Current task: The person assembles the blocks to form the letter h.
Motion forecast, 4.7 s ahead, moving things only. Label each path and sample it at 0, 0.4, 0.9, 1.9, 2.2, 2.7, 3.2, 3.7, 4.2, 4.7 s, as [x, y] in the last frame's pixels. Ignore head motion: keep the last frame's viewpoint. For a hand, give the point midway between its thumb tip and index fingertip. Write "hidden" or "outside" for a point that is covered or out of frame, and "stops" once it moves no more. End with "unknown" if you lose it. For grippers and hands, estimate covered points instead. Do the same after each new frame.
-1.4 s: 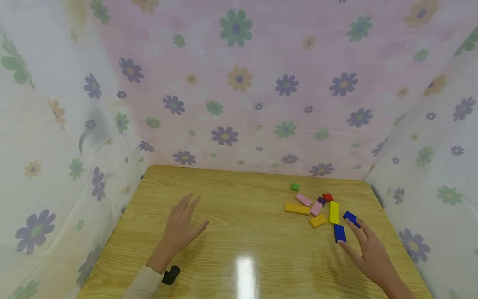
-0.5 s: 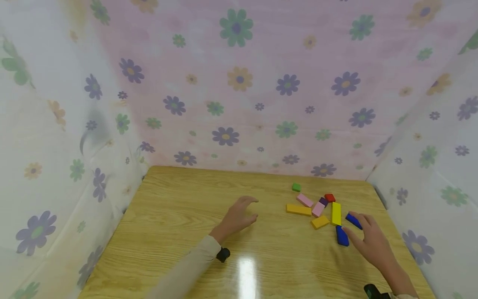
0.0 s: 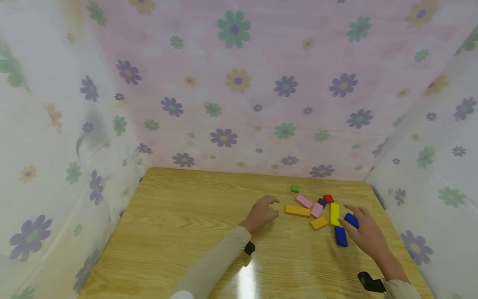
long orange block: [297, 211] [297, 211] [299, 215] [270, 220] [252, 228] [228, 248] [221, 261] stops
left hand: [284, 207] [297, 211] [298, 218] [274, 225] [256, 235] [234, 255] [228, 268] stops
right hand: [346, 214] [343, 211] [344, 210] [342, 214] [343, 215] [340, 217] stops

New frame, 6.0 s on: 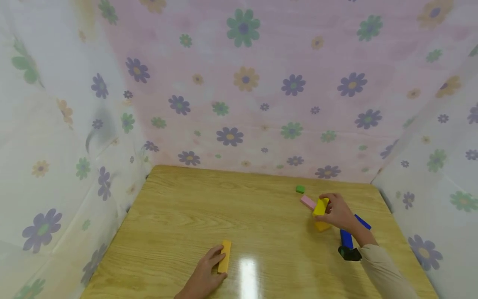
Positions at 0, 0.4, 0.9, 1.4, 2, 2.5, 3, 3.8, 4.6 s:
long yellow block: [320, 208] [307, 209] [292, 210] [279, 212] [258, 215] [243, 221] [236, 225] [229, 229] [228, 228]
right hand: [322, 208] [308, 211] [293, 212] [280, 214] [259, 217] [244, 223] [236, 227] [230, 230] [230, 231]

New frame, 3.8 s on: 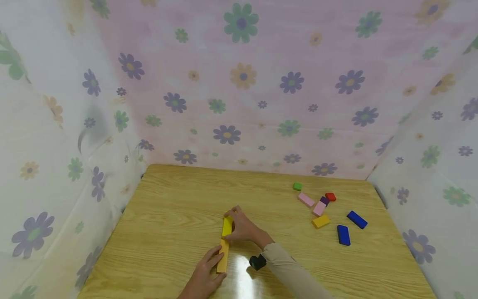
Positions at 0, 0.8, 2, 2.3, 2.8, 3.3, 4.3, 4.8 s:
left hand: [230, 265] [230, 262] [233, 246] stops
right hand: [228, 228] [228, 230] [286, 212] [299, 210] [315, 206] [323, 211] [320, 210] [319, 204]

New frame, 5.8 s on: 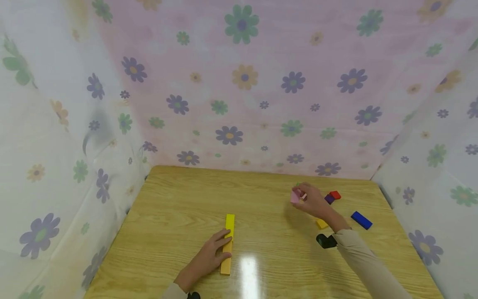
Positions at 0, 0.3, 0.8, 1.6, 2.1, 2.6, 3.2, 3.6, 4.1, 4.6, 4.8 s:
pink block: [296, 198] [286, 197] [269, 197] [249, 200] [241, 202] [235, 204] [232, 207] stops
right hand: [296, 198] [286, 198] [269, 198] [250, 201] [242, 203] [235, 205] stops

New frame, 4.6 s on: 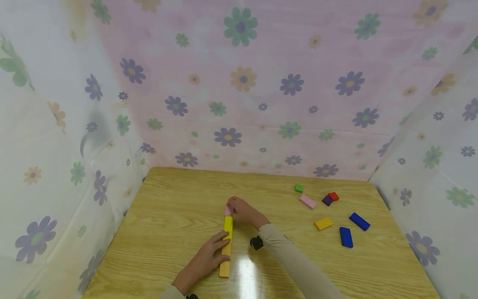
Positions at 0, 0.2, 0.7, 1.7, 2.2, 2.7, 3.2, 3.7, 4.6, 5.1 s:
right hand: [232, 209] [233, 209] [237, 206] [270, 203] [290, 203] [302, 200] [307, 199] [305, 200] [308, 205] [302, 199]

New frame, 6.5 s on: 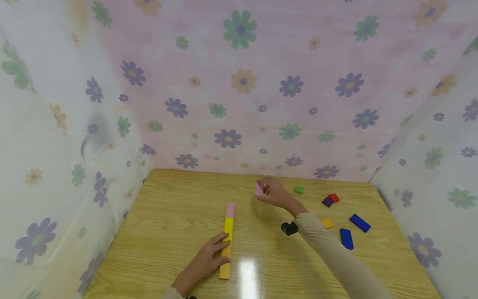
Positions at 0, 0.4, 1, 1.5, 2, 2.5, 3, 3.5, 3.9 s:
pink block: [260, 190] [249, 189] [240, 191] [234, 193] [233, 197] stops
right hand: [260, 190] [250, 190] [241, 191] [236, 193] [234, 197] [235, 196] [234, 196] [237, 192] [242, 193]

